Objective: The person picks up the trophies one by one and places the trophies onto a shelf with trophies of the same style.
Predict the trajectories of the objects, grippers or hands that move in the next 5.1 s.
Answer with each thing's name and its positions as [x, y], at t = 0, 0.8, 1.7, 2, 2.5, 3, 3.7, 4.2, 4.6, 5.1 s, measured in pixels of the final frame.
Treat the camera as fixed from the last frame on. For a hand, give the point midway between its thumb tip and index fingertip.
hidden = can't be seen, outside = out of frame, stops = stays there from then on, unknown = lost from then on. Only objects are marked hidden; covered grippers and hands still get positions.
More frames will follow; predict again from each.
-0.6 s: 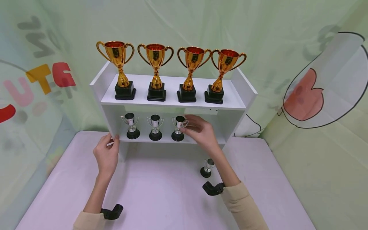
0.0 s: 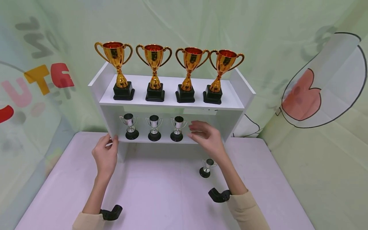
right hand: [198, 129] [206, 140] [218, 154] [219, 157] [217, 160] [216, 163] [216, 164] [216, 166] [214, 164] [214, 157]

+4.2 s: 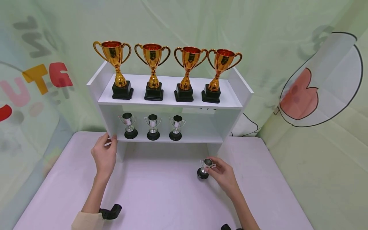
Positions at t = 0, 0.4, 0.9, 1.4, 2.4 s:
small silver trophy with black base: [205, 169] [204, 167] [203, 161] [202, 150] [199, 130]
right hand: [214, 165] [213, 163] [212, 156] [212, 144] [208, 123]

